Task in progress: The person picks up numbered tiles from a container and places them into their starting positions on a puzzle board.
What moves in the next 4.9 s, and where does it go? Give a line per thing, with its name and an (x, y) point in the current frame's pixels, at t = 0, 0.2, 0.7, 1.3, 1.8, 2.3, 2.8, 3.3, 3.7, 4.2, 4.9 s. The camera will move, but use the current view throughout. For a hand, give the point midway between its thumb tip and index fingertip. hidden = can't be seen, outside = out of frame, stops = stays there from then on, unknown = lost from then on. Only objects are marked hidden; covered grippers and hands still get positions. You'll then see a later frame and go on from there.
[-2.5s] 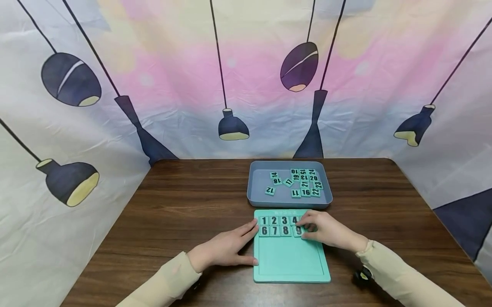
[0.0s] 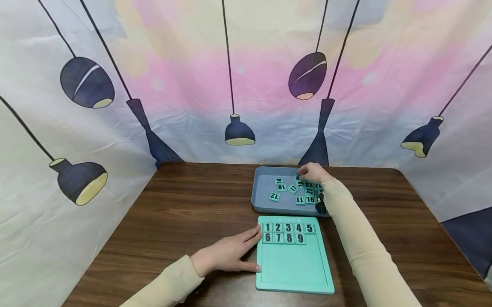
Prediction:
green number 10 tile: (299, 178) (299, 178) (299, 181) (302, 181) (316, 184) (325, 204) (318, 231) (314, 240) (313, 242) (312, 238) (311, 238)
right hand: (293, 175) (292, 177) (289, 182) (294, 182) (313, 180) (323, 201) (315, 229) (316, 239) (314, 248) (311, 246) (310, 194)

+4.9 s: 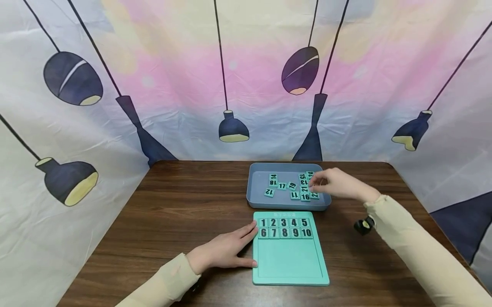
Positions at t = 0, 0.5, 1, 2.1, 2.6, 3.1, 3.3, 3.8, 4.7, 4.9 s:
green number 11 tile: (294, 195) (294, 195) (294, 195) (296, 195) (298, 192) (296, 208) (297, 230) (291, 245) (278, 241) (273, 242)
right hand: (304, 190) (291, 179) (287, 191) (289, 198) (292, 193) (294, 207) (294, 227) (286, 244) (273, 244) (268, 244)

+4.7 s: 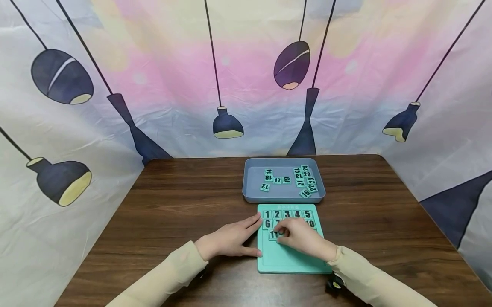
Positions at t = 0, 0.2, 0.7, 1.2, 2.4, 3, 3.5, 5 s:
green number 12 tile: (265, 187) (265, 187) (265, 187) (265, 187) (265, 187) (265, 187) (264, 187) (287, 210)
right hand: (269, 238) (264, 238) (262, 237) (290, 197) (286, 162) (269, 175) (257, 189) (279, 213)

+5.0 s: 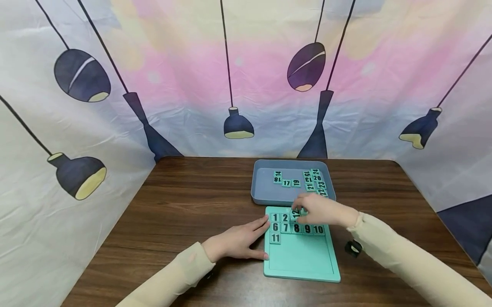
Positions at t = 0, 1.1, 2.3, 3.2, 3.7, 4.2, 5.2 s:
green number 12 tile: (296, 214) (298, 249) (286, 238) stops
right hand: (288, 216) (295, 252) (287, 241) (298, 162) (304, 172) (302, 179) (302, 185)

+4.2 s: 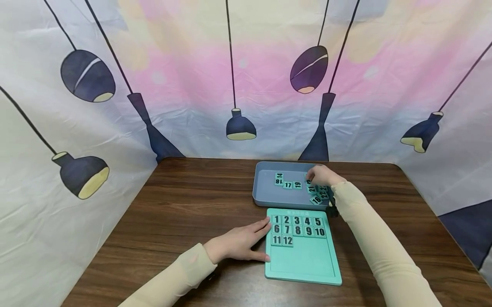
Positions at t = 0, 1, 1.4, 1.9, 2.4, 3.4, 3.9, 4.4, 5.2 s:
green number 13 tile: (310, 182) (311, 186) (318, 188) (316, 228) (311, 244) (301, 241) stops
right hand: (304, 181) (304, 187) (314, 188) (313, 226) (309, 244) (297, 245) (294, 245) (299, 215) (283, 154)

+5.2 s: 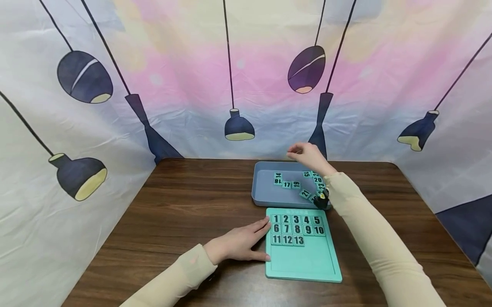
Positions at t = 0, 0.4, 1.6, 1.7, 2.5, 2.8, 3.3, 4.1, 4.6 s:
green number 14 tile: (278, 175) (278, 175) (278, 176) (278, 176) (288, 172) (296, 178) (313, 200) (317, 240) (314, 241)
right hand: (281, 154) (274, 159) (269, 175) (271, 174) (285, 168) (293, 173) (310, 194) (314, 235) (309, 242)

